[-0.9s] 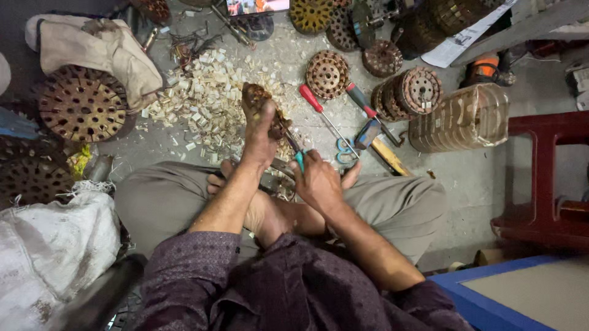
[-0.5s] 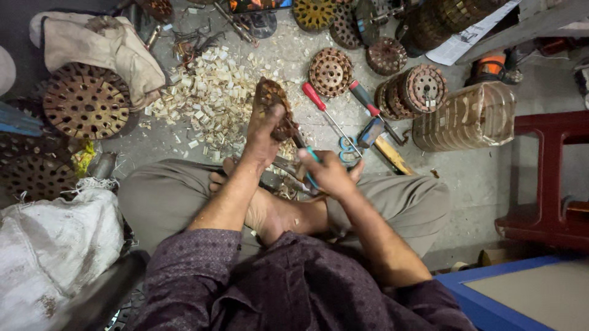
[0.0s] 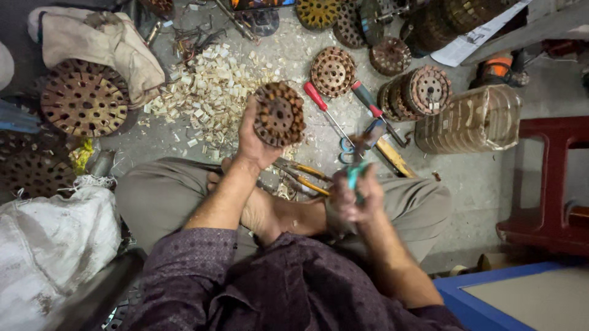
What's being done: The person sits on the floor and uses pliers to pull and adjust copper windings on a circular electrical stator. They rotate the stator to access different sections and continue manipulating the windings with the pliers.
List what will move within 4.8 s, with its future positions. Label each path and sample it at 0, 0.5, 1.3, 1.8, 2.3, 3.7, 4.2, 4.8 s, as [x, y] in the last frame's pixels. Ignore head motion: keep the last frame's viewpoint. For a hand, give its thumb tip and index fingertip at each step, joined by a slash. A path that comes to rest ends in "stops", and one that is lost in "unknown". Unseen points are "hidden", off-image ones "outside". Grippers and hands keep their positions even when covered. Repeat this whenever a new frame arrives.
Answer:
round stator with copper windings: [279, 114] [273, 112] [279, 103] [272, 109] [270, 108] [263, 107] [265, 105] [276, 112]
teal-handled pliers: [355, 170] [527, 145] [528, 145] [392, 156] [313, 142] [298, 153] [298, 153] [369, 146]
small clump of copper wire: [363, 141] [534, 125] hidden hidden hidden hidden hidden hidden
left hand: [249, 98]/[288, 89] [239, 93]/[276, 85] [260, 89]/[275, 81] [246, 94]/[275, 91] [257, 99]/[276, 93] [267, 103]/[272, 100] [273, 113]/[273, 97] [258, 104]/[283, 96]
right hand: [377, 167]/[359, 196] [521, 165]/[533, 153] [509, 149]/[512, 134] [399, 170]/[403, 152] [325, 155]/[321, 142] [297, 169]/[305, 163] [291, 162]/[304, 160] [377, 163]/[367, 172]

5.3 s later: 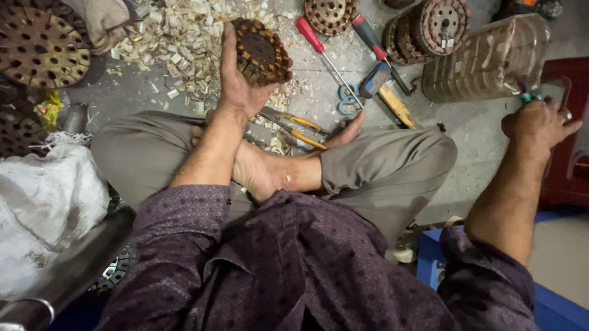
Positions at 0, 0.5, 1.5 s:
teal-handled pliers: [528, 97] [355, 93] [321, 99]
right hand: [529, 114]/[538, 104] [366, 110]/[367, 89] [315, 43]/[345, 48]

